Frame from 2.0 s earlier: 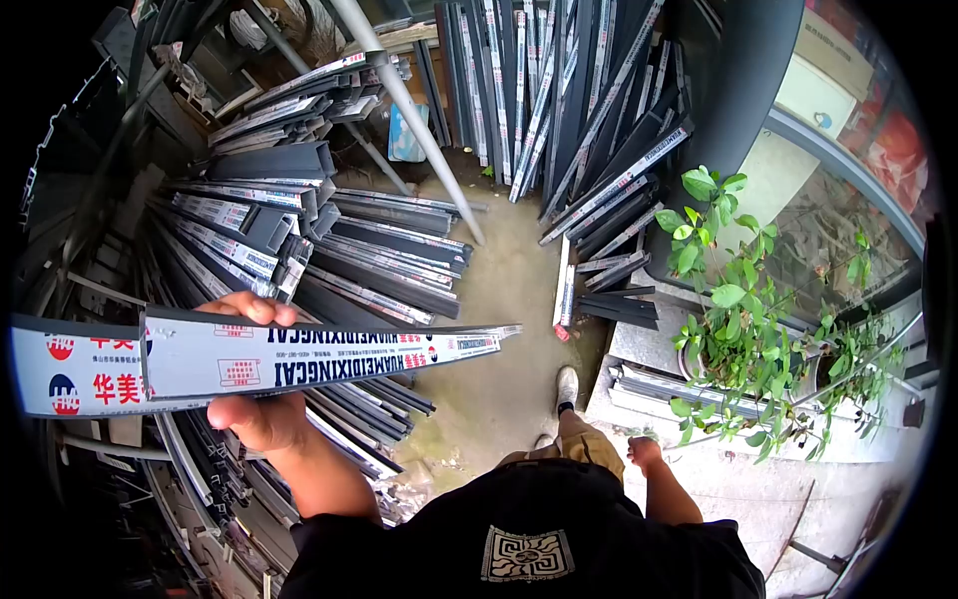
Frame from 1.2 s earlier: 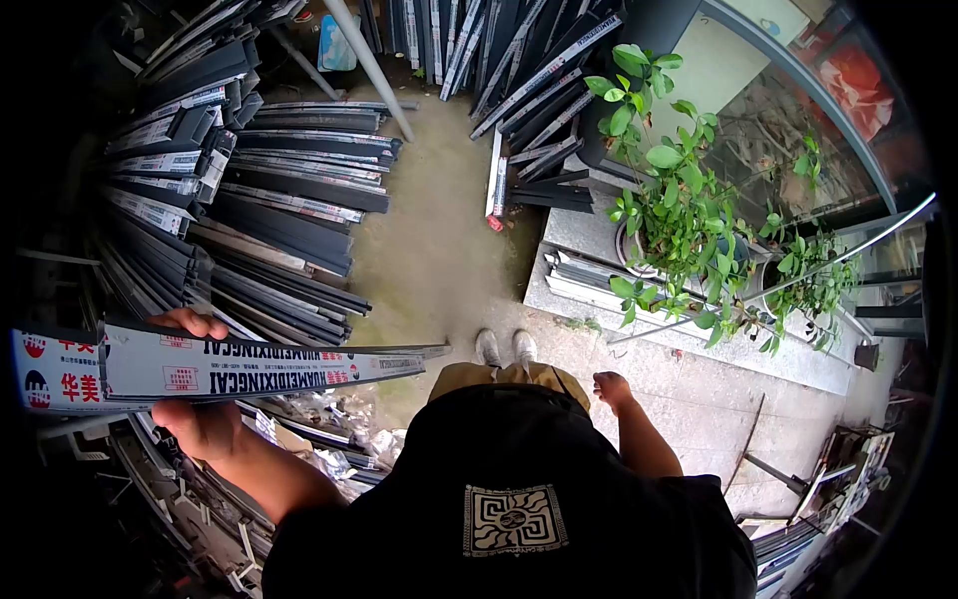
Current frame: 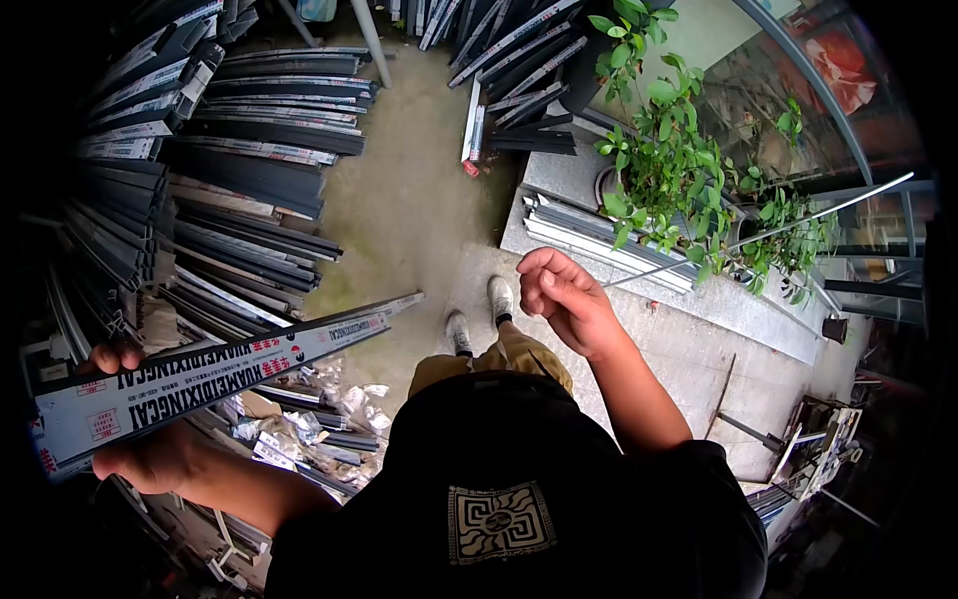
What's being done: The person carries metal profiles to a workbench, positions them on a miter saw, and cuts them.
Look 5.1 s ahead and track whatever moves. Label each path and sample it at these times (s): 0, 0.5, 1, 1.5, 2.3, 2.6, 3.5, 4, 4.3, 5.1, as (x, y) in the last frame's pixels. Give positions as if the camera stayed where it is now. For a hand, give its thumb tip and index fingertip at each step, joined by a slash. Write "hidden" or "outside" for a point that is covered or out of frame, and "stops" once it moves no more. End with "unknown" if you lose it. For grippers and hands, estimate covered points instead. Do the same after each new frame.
long dark metal profile with printed film: (210, 352) (218, 395) (271, 383) (366, 389) (142, 37) outside (370, 41) (347, 33) (354, 19) outside
shorter dark metal profile with printed film: (247, 370) (243, 413) (298, 403) (397, 408) (461, 218) (413, 105) (409, 105) (380, 88) (374, 69) (414, 41)
left hand: (103, 485)/(90, 354) (136, 541)/(101, 407) (157, 560)/(117, 418) outside/(201, 417) (588, 195)/(439, 49) outside (414, 56)/(413, 81) (382, 66)/(375, 88) (377, 45)/(370, 64) (420, 29)/(409, 45)
right hand: (548, 274)/(524, 271) outside (745, 576)/outside (761, 503)/(755, 493) (425, 303)/(433, 207) (385, 204)/(410, 157) (384, 139)/(394, 135) (361, 108)/(374, 110) (354, 89)/(368, 95) (510, 97)/(519, 105)

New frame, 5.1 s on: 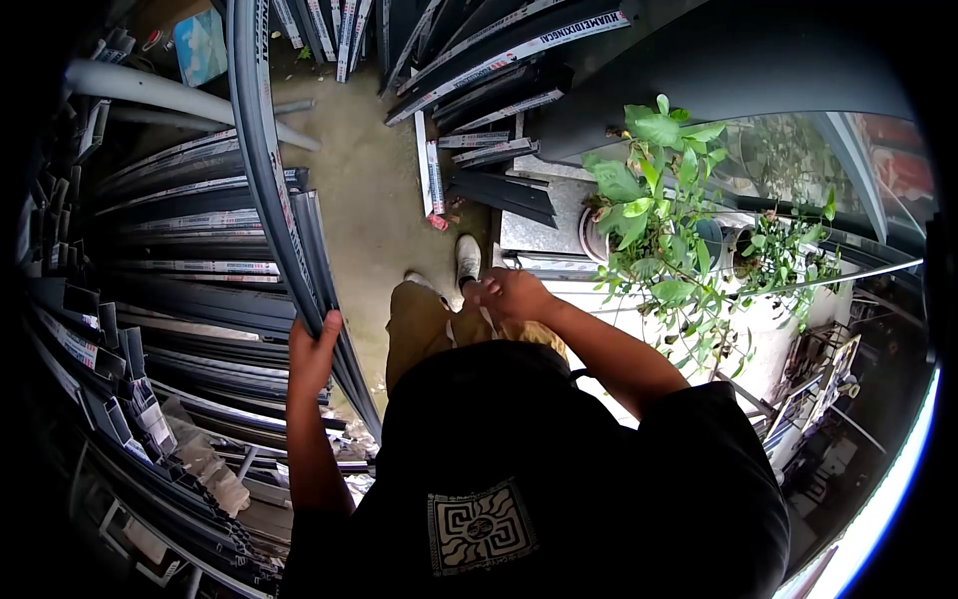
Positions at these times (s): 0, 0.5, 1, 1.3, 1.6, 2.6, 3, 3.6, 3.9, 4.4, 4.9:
long dark metal profile with printed film: (277, 217) (296, 188) (327, 182) (321, 190) (320, 201) (281, 257) (283, 263) (279, 266) (272, 269) stops
shorter dark metal profile with printed film: (337, 322) (360, 301) (378, 291) (375, 292) (370, 293) (318, 330) (312, 338) (309, 342) (303, 342) (302, 354) (307, 351)
left hand: (336, 312)/(332, 312) (357, 282)/(353, 287) (379, 272)/(369, 272) (378, 279)/(367, 278) (372, 279)/(364, 278) (316, 314)/(315, 311) (311, 325)/(308, 326) (306, 328)/(304, 329) (299, 329)/(298, 330) (299, 340)/(296, 343) (303, 338)/(304, 338)
right hand: (478, 300)/(489, 287) (558, 301)/(568, 302) (566, 291)/(572, 297) (561, 290)/(568, 295) (553, 295)/(560, 299) (481, 279)/(492, 277) (490, 285)/(503, 287) (472, 287)/(485, 283) (471, 282)/(486, 279) stops

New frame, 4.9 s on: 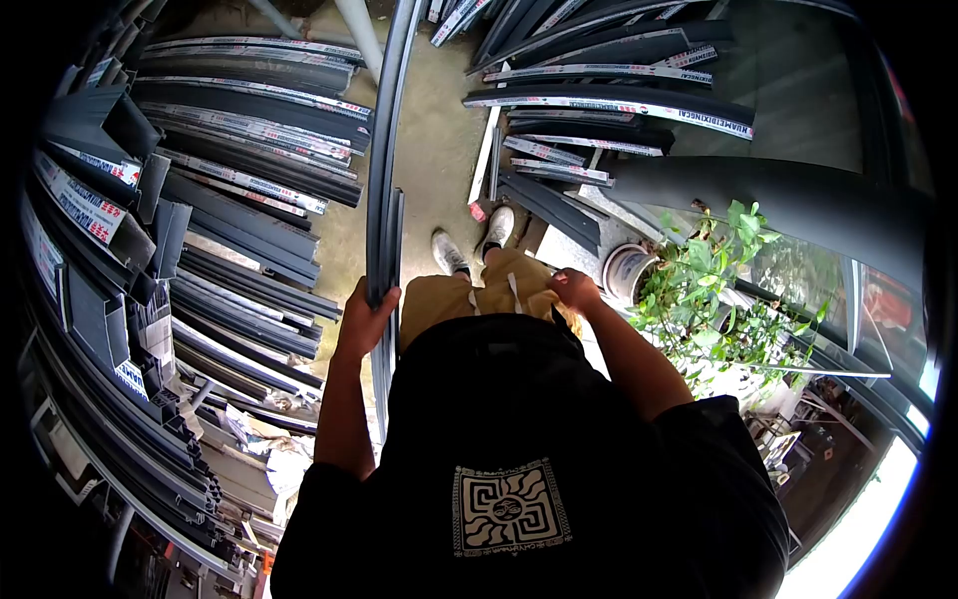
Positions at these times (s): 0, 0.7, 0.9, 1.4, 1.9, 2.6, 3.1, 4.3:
long dark metal profile with printed film: (379, 210) (402, 202) (410, 204) (449, 226) (461, 235) (417, 230) (410, 240) (437, 249)
shorter dark metal profile with printed film: (391, 304) (408, 304) (414, 304) (447, 326) (467, 330) (427, 291) (421, 281) (439, 289)
small metal profile offcut: (495, 162) (495, 162) (495, 162) (495, 162) (495, 162) (495, 162) (494, 160) (463, 181)
left hand: (397, 289)/(387, 289) (418, 285)/(403, 280) (424, 285)/(408, 282) (463, 307)/(445, 299) (479, 317)/(461, 311) (433, 268)/(425, 280) (424, 270)/(419, 278) (446, 271)/(439, 280)
right hand: (547, 283)/(555, 282) (560, 304)/(565, 304) (564, 311)/(566, 312) (571, 316)/(571, 317) (584, 324)/(588, 324) (511, 250)/(519, 250) (486, 186)/(502, 185) (456, 206)/(468, 208)

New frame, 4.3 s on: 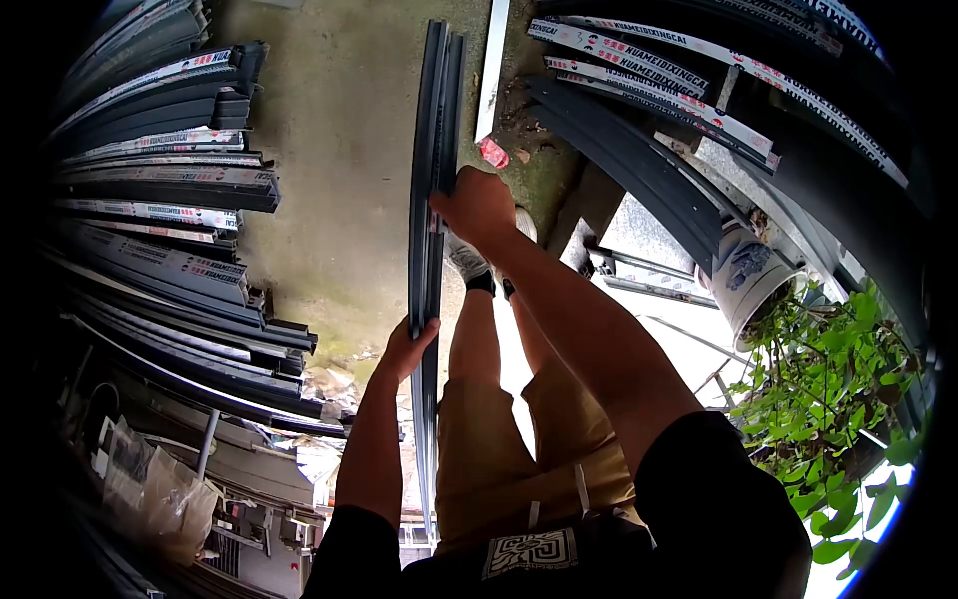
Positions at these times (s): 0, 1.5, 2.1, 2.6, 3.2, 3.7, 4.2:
long dark metal profile with printed film: (419, 270) (417, 273) (426, 268) (443, 377) (411, 550) outside outside
shorter dark metal profile with printed film: (430, 352) (426, 394) (425, 407) (446, 495) (437, 566) (441, 596) (489, 597)
small metal profile offcut: (448, 132) (586, 89) (597, 73) (597, 73) (597, 73) (597, 73) hidden
left hand: (437, 321)/(431, 323) (436, 351)/(428, 349) (441, 371)/(424, 364) (466, 487)/(440, 466) (449, 568)/(434, 552) outside/(437, 588) outside/(490, 587)
right hand: (435, 201)/(463, 196) (617, 107)/(634, 98) (595, 302)/(604, 288) (633, 380)/(630, 366) (607, 473)/(605, 462) (601, 519)/(601, 507) (616, 505)/(615, 494)

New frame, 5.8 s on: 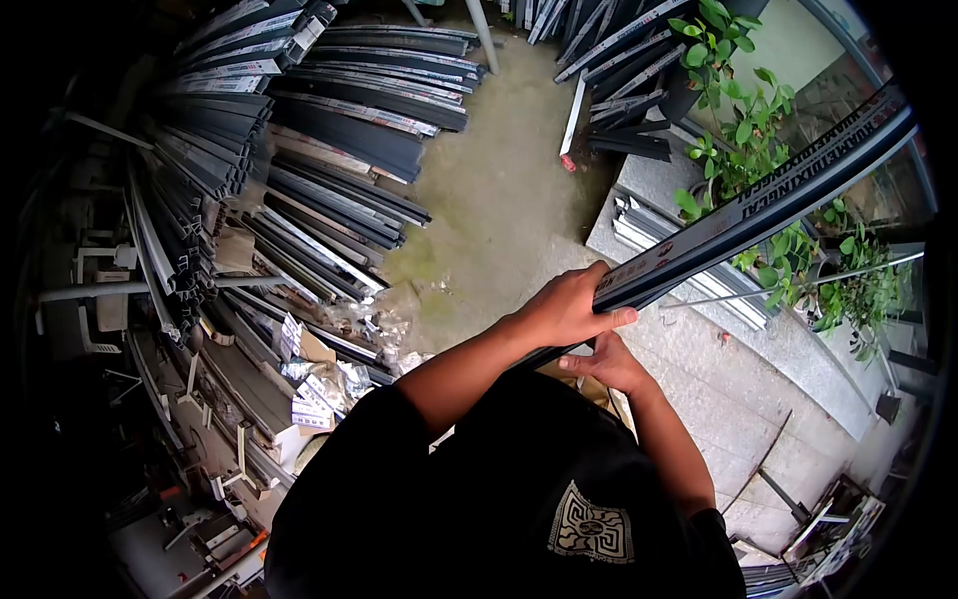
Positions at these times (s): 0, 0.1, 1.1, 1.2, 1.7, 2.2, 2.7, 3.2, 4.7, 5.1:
long dark metal profile with printed film: (666, 267) (677, 274) (767, 452) (765, 446) (771, 417) (803, 454) (816, 479) (851, 439) (895, 437) (895, 449)
shorter dark metal profile with printed film: (606, 292) (618, 296) (727, 463) (730, 457) (741, 428) (777, 456) (807, 486) (837, 449) (890, 437) (891, 451)
left hand: (631, 317)/(603, 288) (647, 320)/(617, 287) (750, 477)/(765, 424) (718, 475)/(733, 428) (720, 439)/(708, 415) (741, 453)/(733, 430) (788, 484)/(781, 477) (831, 454)/(828, 446) (889, 438)/(887, 435) (890, 452)/(889, 449)
right hand: (560, 363)/(572, 323) (565, 366)/(572, 326) (762, 456)/(763, 437) (774, 453)/(774, 436) (786, 419)/(777, 410) (787, 456)/(773, 449) (808, 503)/(800, 489) (731, 521)/(720, 525) (835, 506)/(831, 510) (838, 509)/(834, 510)

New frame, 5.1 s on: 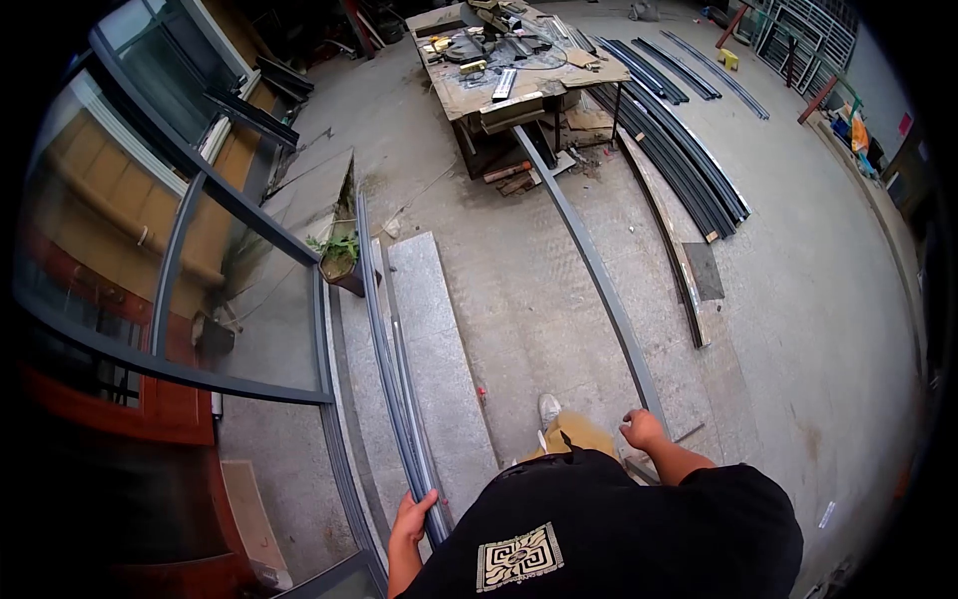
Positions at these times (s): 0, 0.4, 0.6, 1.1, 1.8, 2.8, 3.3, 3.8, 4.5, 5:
long dark metal profile with printed film: (392, 412) (382, 293) (369, 242) (352, 148) (340, 91) (339, 52) (365, 31) (400, 4) (429, 9) (444, 30)
shorter dark metal profile with printed film: (419, 449) (405, 314) (387, 259) (370, 164) (352, 102) (346, 50) (367, 32) (394, 17) (411, 15) (416, 33)
left hand: (434, 493)/(433, 489) (405, 350)/(411, 353) (386, 286)/(391, 290) (366, 182)/(370, 187) (349, 109)/(353, 113) (340, 58)/(343, 62) (352, 41)/(355, 45) (372, 17)/(374, 16) (420, 9)/(426, 7) (438, 33)/(447, 31)
right hand: (621, 428)/(626, 419) (520, 256)/(525, 255) (543, 277)/(553, 280) (528, 222)/(541, 229) (416, 95)/(420, 99) (346, 43)/(348, 53) (363, 29)/(364, 34) (379, 19)/(384, 22) (399, 15)/(405, 15) (414, 32)/(417, 35)

